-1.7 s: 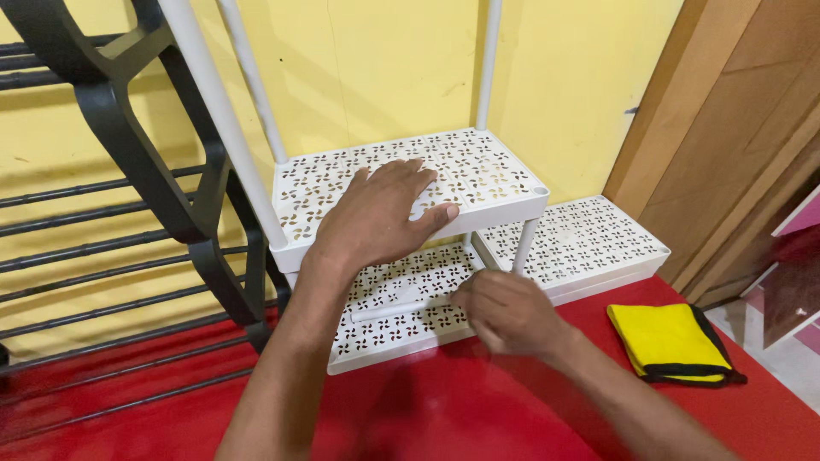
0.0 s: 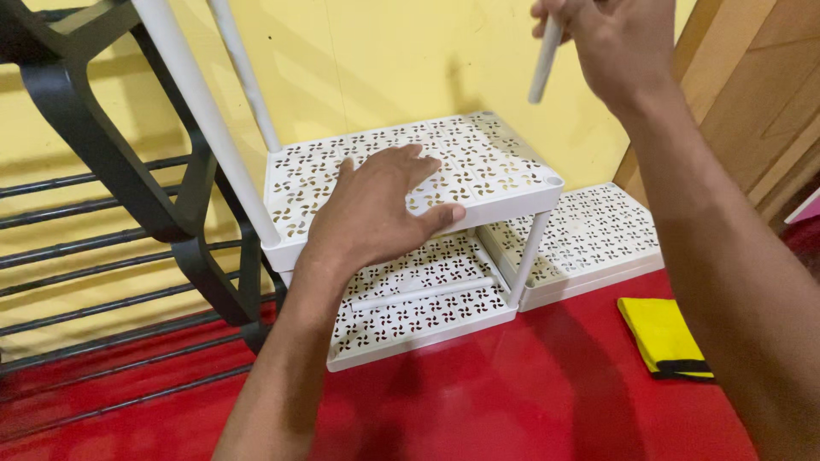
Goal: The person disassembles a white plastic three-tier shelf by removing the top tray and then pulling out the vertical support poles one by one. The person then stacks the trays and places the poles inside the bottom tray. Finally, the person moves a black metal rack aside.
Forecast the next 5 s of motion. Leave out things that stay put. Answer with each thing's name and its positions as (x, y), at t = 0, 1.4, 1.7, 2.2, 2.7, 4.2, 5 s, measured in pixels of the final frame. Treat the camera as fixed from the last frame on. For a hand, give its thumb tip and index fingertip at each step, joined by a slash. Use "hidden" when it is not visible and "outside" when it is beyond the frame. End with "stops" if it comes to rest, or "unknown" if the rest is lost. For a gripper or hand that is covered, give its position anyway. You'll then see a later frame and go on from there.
white plastic pole: (551, 38) (419, 298) stops
white plastic pole: (209, 118) (214, 76) (214, 73) (204, 75) (187, 54) (210, 35) (392, 343)
left hand: (456, 213)/(435, 159) (272, 145)/(226, 115) (269, 134)/(234, 119) (241, 128)/(235, 112) (187, 68)/(236, 148) (189, 31)/(250, 128) (369, 357)/(368, 346)
right hand: outside (441, 312)/(431, 299) (450, 248)/(444, 234) (436, 237)/(423, 213) (431, 234)/(421, 201) (434, 231)/(430, 198) (488, 221)/(478, 195)

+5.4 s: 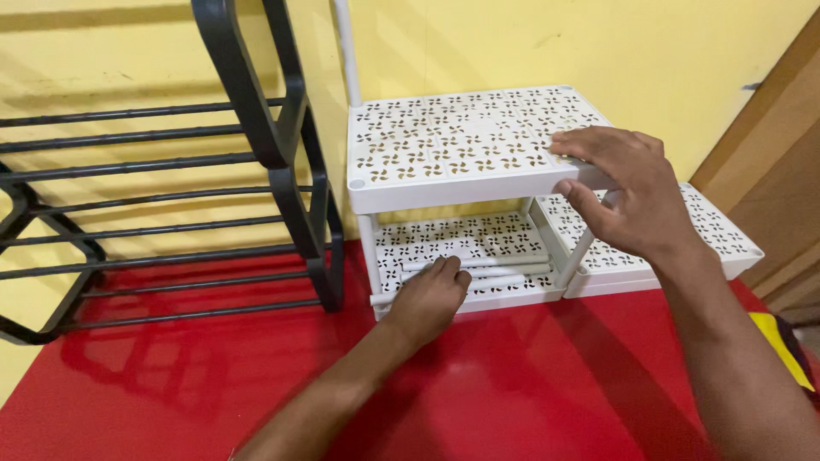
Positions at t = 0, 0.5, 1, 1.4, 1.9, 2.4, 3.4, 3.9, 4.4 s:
white plastic pole: (448, 288) (468, 287) (474, 333) (487, 299) (476, 284) stops
white plastic pole: (347, 49) (347, 49) (347, 49) (347, 49) (347, 49) (347, 49) outside outside outside
left hand: (449, 293)/(454, 287) (479, 291)/(474, 269) (477, 339)/(473, 314) (457, 309)/(466, 297) (466, 298)/(458, 285) (466, 290)/(465, 274) (367, 5)/outside (355, 1)/(344, 0) outside
right hand: (560, 189)/(556, 149) (559, 189)/(554, 150) (566, 183)/(559, 145) (563, 185)/(556, 147) (563, 184)/(556, 147) (564, 188)/(556, 148) (484, 140)/(486, 113) stops

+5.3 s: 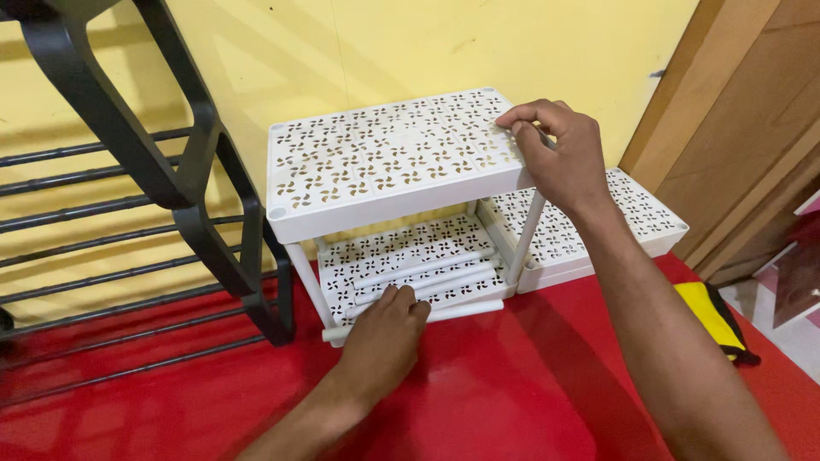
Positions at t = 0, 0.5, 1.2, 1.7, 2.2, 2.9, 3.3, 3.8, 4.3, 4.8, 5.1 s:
white plastic pole: (413, 320) (423, 296) (493, 412) stops
left hand: (406, 329)/(419, 318) (431, 305)/(424, 282) (285, 250)/(282, 221) (284, 247)/(300, 230) (287, 193)/(277, 178) (258, 147)/(292, 133) (282, 145)/(293, 127) (273, 149)/(303, 133) (354, 308)/(334, 276) (493, 196)/(479, 143) (500, 194)/(484, 138)
right hand: (519, 126)/(505, 123) (528, 130)/(511, 128) (400, 220)/(394, 149) (427, 226)/(392, 140) (438, 219)/(406, 152) (445, 206)/(407, 147) (446, 205)/(413, 148) (453, 187)/(414, 145) (487, 196)/(491, 136) (569, 176)/(543, 180) (567, 169)/(546, 171)

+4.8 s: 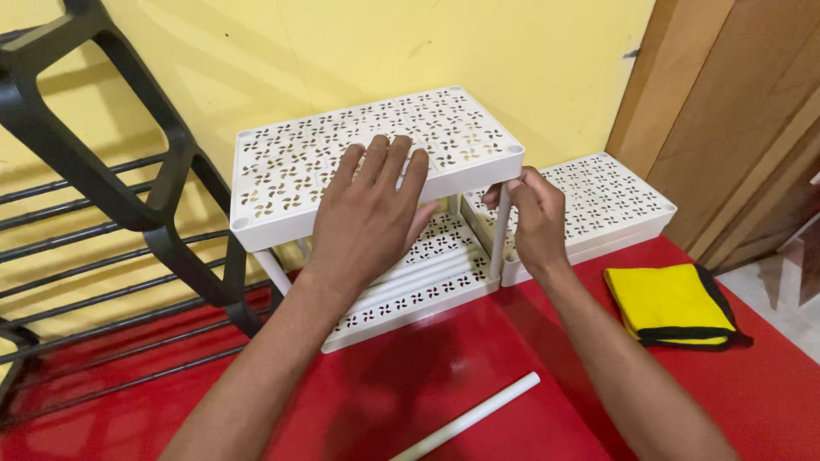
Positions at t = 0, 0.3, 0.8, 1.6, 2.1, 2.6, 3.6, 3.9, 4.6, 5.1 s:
white perforated plastic tray: (372, 160) (372, 160) (372, 160) (370, 157) (385, 164) (393, 155) (407, 154) (414, 159) (407, 158) (396, 156)
left hand: (434, 208)/(415, 160) (443, 206)/(421, 155) (438, 203)/(416, 154) (445, 200)/(418, 149) (447, 210)/(421, 160) (454, 204)/(426, 155) (462, 202)/(439, 151) (470, 202)/(443, 152) (469, 200)/(440, 158) (458, 205)/(434, 161)
right hand: (518, 184)/(496, 188) (515, 178)/(499, 180) (512, 183)/(496, 178) (521, 147)/(511, 146) (467, 143)/(458, 126) (467, 146)/(450, 134) (474, 149)/(442, 144) (471, 148)/(438, 151) (477, 147)/(445, 143) (472, 144)/(442, 139)

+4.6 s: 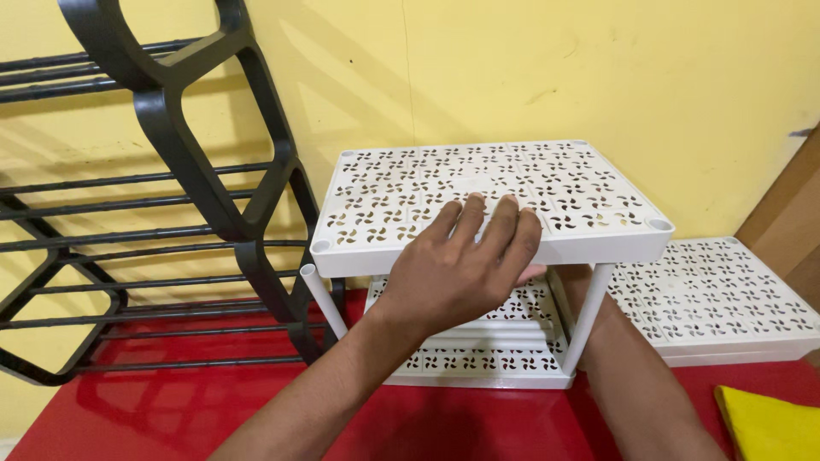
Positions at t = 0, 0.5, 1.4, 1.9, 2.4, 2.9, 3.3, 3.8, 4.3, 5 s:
white perforated plastic tray: (480, 202) (470, 199) (480, 206) (471, 177) (554, 159) (645, 160) (743, 206) (711, 291) (700, 287) (682, 283)
left hand: (542, 265)/(517, 213) (529, 268)/(509, 215) (542, 273)/(530, 226) (538, 236)/(521, 185) (624, 222)/(626, 174) (599, 232)/(584, 181) (575, 284)/(554, 218) (566, 371)/(551, 318) (610, 387)/(577, 320) (609, 363)/(587, 316)
right hand: (561, 198)/(525, 188) (556, 194)/(523, 183) (552, 194)/(522, 183) (611, 187)/(591, 171) (783, 159)/(723, 150) outside/(813, 178) outside outside outside outside

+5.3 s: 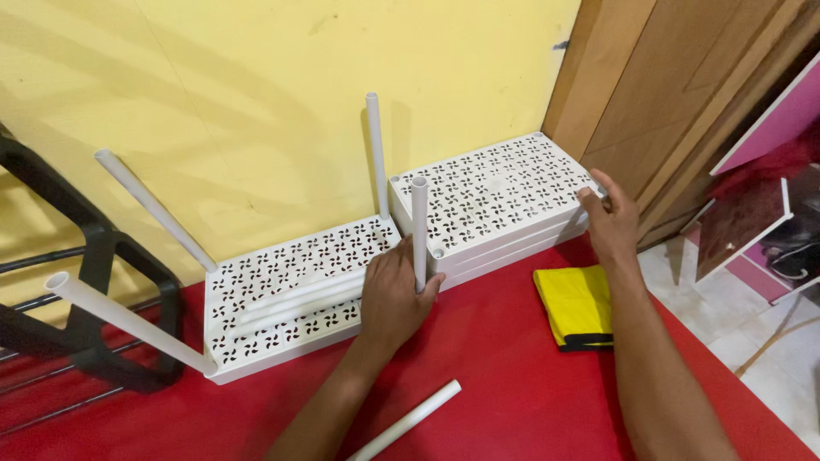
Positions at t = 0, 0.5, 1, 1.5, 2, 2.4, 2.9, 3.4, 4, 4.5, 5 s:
white plastic pole: (420, 236) (420, 236) (420, 236) (420, 236) (420, 236) (419, 230) (419, 227) (403, 200) (316, 310) (306, 306) (290, 316)
left hand: (442, 279)/(415, 235) (446, 267)/(417, 230) (446, 271)/(414, 232) (431, 295)/(400, 233) (399, 305)/(379, 259) (395, 303)/(376, 259) (395, 304)/(374, 261) (383, 309)/(357, 261) (255, 394)/(252, 380) (222, 368)/(196, 346) (245, 363)/(202, 328)
right hand: (584, 194)/(591, 177) (597, 187)/(597, 174) (606, 187)/(601, 180) (611, 191)/(611, 176) (458, 198)/(462, 177) (435, 194)/(434, 204) (452, 168)/(422, 200) (407, 158)/(390, 159) (295, 325)/(278, 311) (292, 328)/(277, 314) (205, 338)/(201, 294)

